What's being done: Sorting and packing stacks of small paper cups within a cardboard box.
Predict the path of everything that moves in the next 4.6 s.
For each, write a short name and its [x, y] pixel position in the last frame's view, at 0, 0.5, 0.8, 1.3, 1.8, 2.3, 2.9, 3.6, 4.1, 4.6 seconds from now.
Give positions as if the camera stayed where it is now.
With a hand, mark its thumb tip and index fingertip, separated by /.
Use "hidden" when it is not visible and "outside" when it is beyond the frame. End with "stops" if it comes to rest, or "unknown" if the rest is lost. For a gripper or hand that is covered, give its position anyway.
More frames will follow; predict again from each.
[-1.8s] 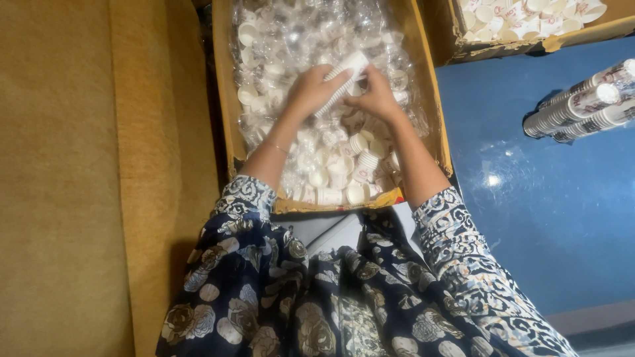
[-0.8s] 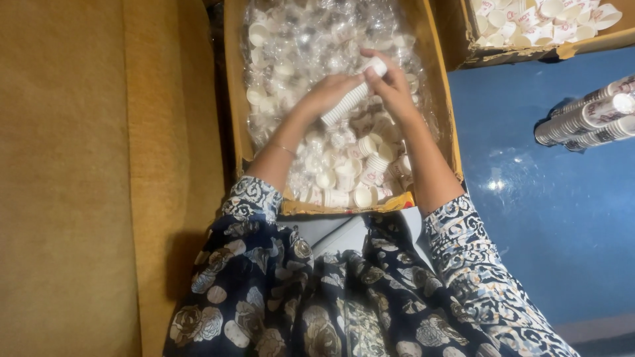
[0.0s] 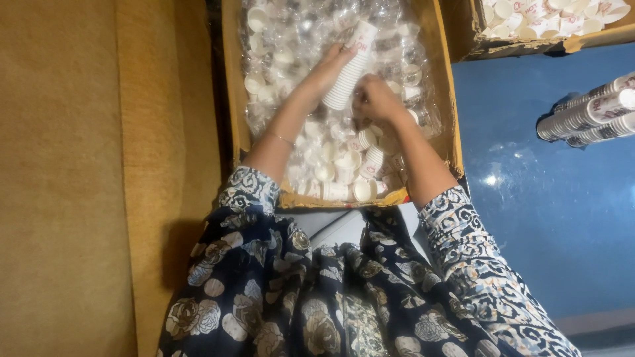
stack of white paper cups: [349, 66] [349, 84] [350, 84] [348, 81] [353, 68] stops
left hand: [352, 49]/[350, 44] [355, 69]/[355, 77] [355, 70]/[361, 77] [349, 46]/[369, 67] [346, 37]/[371, 42] [345, 40]/[367, 47] stops
right hand: [358, 101]/[355, 93] [387, 58]/[391, 60] [391, 63]/[387, 57] [360, 62]/[373, 30] [373, 62]/[374, 18] [370, 66]/[375, 19] [369, 75]/[372, 20] [368, 77]/[373, 19] [365, 78]/[370, 21] [360, 78]/[372, 20]

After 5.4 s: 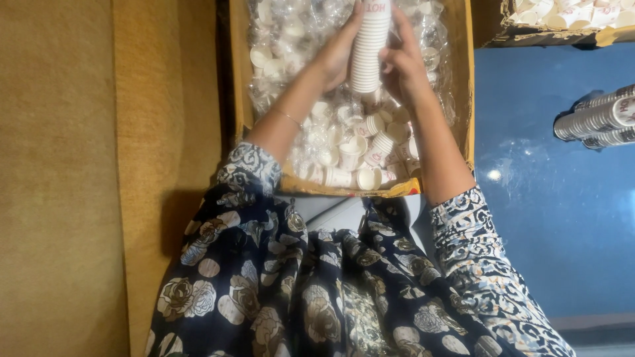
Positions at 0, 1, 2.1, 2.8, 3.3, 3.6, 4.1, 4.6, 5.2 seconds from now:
left hand: [357, 4]/[390, 17] [358, 3]/[389, 13] [359, 3]/[386, 4] [361, 3]/[391, 10] [362, 2]/[390, 7] [363, 2]/[392, 7] outside/[395, 9] outside/[394, 10] outside/[393, 15]
right hand: [381, 56]/[385, 4] [382, 65]/outside [383, 71]/outside [384, 72]/outside [384, 72]/outside [383, 74]/outside [382, 76]/outside [380, 77]/outside [375, 81]/outside

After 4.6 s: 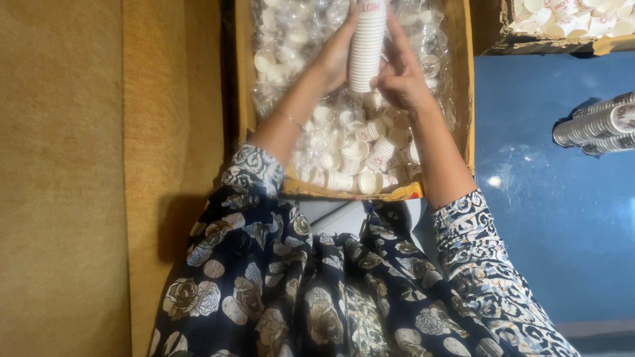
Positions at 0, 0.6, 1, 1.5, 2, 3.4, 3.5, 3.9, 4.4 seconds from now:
stack of white paper cups: [367, 44] [365, 45] [366, 45] [374, 49] [406, 41] [395, 56] [413, 53] [379, 41] [382, 48]
clear plastic sleeve: hidden hidden hidden hidden hidden [340, 42] [359, 39] [339, 42] [328, 43]
left hand: [352, 5]/[388, 19] [348, 6]/[387, 24] [349, 6]/[388, 19] [371, 30]/[363, 19] [354, 71]/[339, 73] [321, 17]/[322, 24] [350, 22]/[324, 12] [339, 20]/[317, 5] [301, 14]/[294, 8]
right hand: [376, 83]/[386, 8] [371, 87]/[385, 9] [371, 90]/[386, 8] [346, 96]/[396, 16] [387, 57]/[430, 11] [382, 81]/[410, 32] [393, 78]/[428, 30] [370, 72]/[397, 19] [376, 79]/[394, 21]

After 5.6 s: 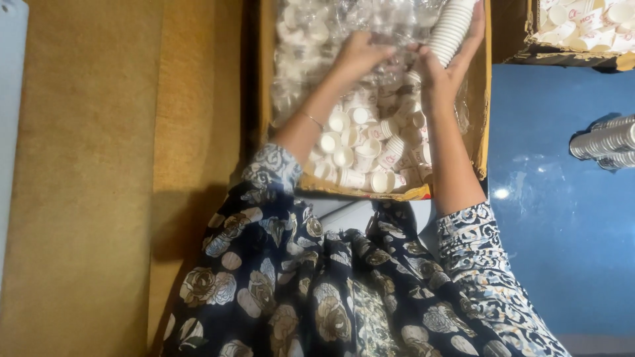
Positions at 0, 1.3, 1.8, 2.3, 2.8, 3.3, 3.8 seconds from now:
stack of white paper cups: [447, 33] [402, 45] [375, 52] [396, 37] [373, 41] [407, 37] [415, 59]
clear plastic sleeve: [397, 50] [393, 18] [367, 26] [396, 29] [373, 38] [407, 37] [415, 59]
left hand: [393, 46]/[378, 42] [398, 36]/[386, 27] [380, 18]/[363, 10] [413, 53]/[406, 41] [389, 26]/[393, 35] [422, 69]/[407, 50] [400, 103]/[400, 45]
right hand: [424, 48]/[481, 8] [391, 70]/[438, 36] [371, 83]/[408, 30] [391, 57]/[425, 33] [400, 75]/[397, 59] [436, 53]/[448, 41] [434, 41]/[451, 23]

